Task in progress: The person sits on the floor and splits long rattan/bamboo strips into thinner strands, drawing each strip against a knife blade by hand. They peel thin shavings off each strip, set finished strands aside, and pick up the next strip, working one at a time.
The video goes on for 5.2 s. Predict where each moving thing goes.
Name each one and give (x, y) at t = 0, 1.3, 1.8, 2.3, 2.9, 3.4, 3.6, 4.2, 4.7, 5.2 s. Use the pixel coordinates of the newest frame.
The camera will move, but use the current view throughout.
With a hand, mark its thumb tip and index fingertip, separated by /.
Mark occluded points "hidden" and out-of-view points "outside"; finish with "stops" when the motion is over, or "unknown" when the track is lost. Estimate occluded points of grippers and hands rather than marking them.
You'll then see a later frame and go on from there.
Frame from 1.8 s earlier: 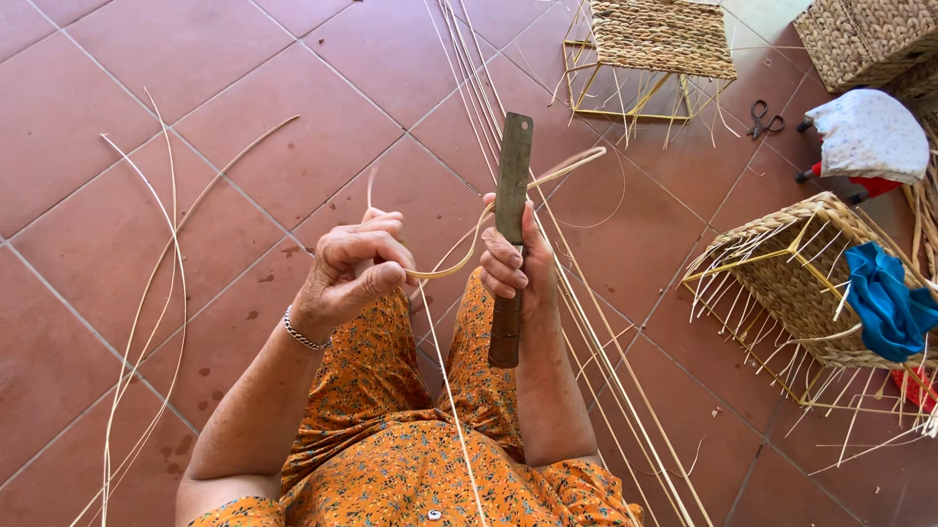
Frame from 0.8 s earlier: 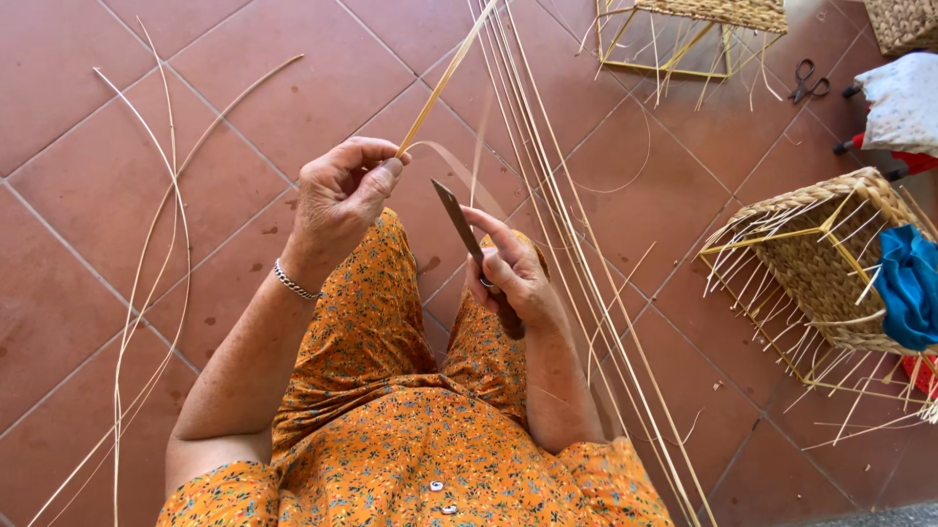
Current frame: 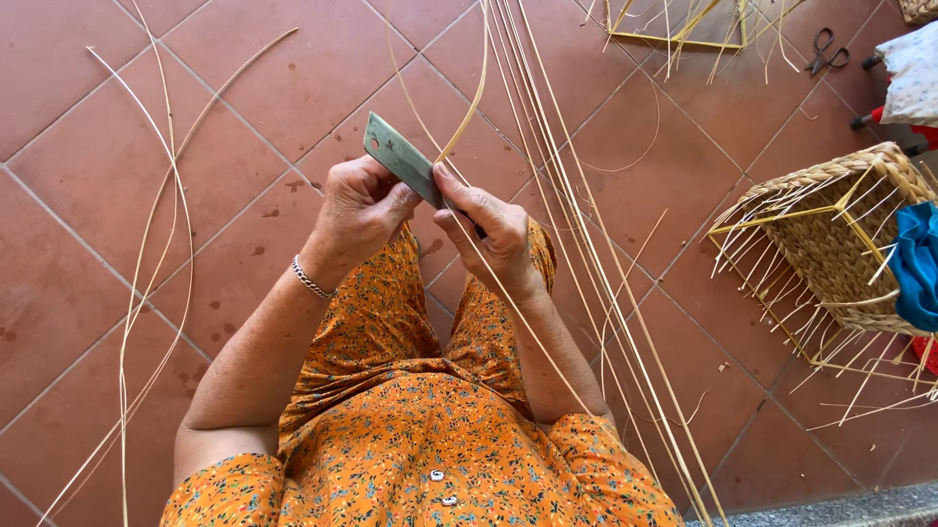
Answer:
wooden-handled knife: (425, 179) (442, 186) (438, 173) (491, 135) (485, 111) (555, 100) (579, 95) (520, 102) (477, 114) (450, 129)
long thin rattan strip: (451, 143) (357, 184) (353, 174) (391, 164) (424, 125) (418, 124) (415, 115) (426, 146) (456, 90) (474, 92)
left hand: (420, 181)/(426, 182) (299, 240)/(299, 237) (306, 220)/(303, 212) (316, 195)/(310, 191) (364, 170)/(366, 130) (324, 153)/(325, 153) (268, 156)/(268, 162) (289, 165)/(289, 137) (437, 109)/(442, 99) (438, 123)/(436, 116)
right hand: (439, 214)/(444, 175) (446, 152)/(423, 126) (434, 127)/(418, 122) (507, 107)/(470, 78) (494, 77)/(455, 66) (581, 51)/(539, 34) (608, 53)/(563, 35) (539, 61)/(494, 46) (483, 90)/(467, 60) (455, 133)/(446, 105)

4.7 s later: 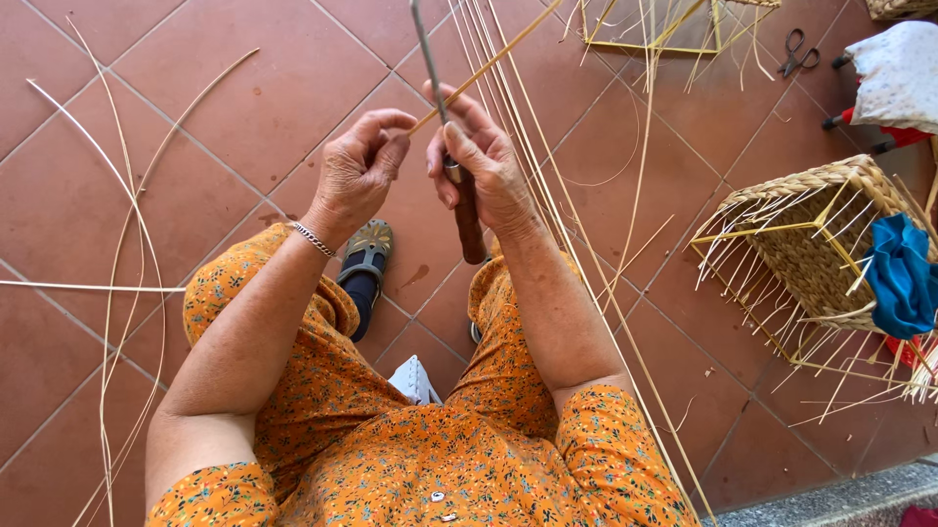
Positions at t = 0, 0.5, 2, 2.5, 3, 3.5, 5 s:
wooden-handled knife: (448, 146) (421, 163) (572, 163) (615, 179) (672, 188) (470, 166) (517, 153)
long thin rattan strip: (425, 120) (444, 121) (444, 162) (443, 160) (277, 62) (386, 98) (444, 153)
left hand: (405, 139)/(411, 128) (408, 154)/(405, 146) (292, 199)/(288, 196) (236, 178)/(229, 175) (205, 133)/(201, 136) (352, 118)/(354, 123) (365, 182)/(360, 177)
right hand: (453, 123)/(434, 89) (426, 167)/(415, 136) (573, 151)/(582, 138) (620, 165)/(626, 155) (687, 166)/(686, 153) (479, 163)/(471, 122) (519, 143)/(524, 129)

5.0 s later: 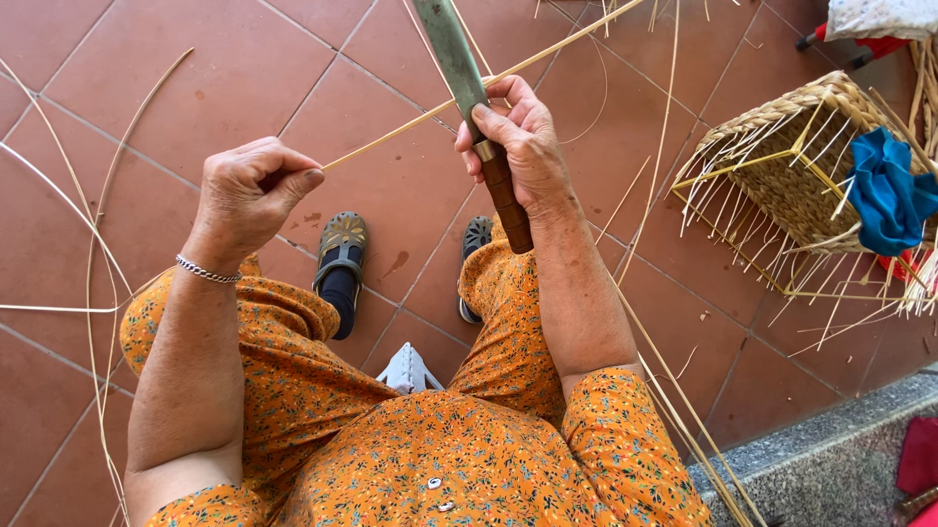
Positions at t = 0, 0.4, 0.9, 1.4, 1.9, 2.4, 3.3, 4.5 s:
wooden-handled knife: (476, 120) (512, 118) (570, 128) (614, 147) (464, 155) (578, 103) (411, 180) (485, 123)
long thin rattan strip: (399, 132) (394, 137) (397, 141) (404, 152) (360, 106) (408, 97) (433, 133) (415, 139)
left hand: (320, 176)/(314, 171) (290, 184)/(283, 179) (224, 191)/(215, 192) (170, 192)/(165, 192) (324, 135)/(325, 140) (326, 158)/(314, 148) (382, 160)/(390, 175) (343, 177)/(347, 193)
right hand: (476, 108)/(480, 93) (513, 102)/(521, 88) (572, 109)/(579, 98) (628, 129)/(633, 119) (475, 154)/(462, 111) (582, 85)/(585, 58) (412, 173)/(400, 153) (486, 108)/(490, 95)

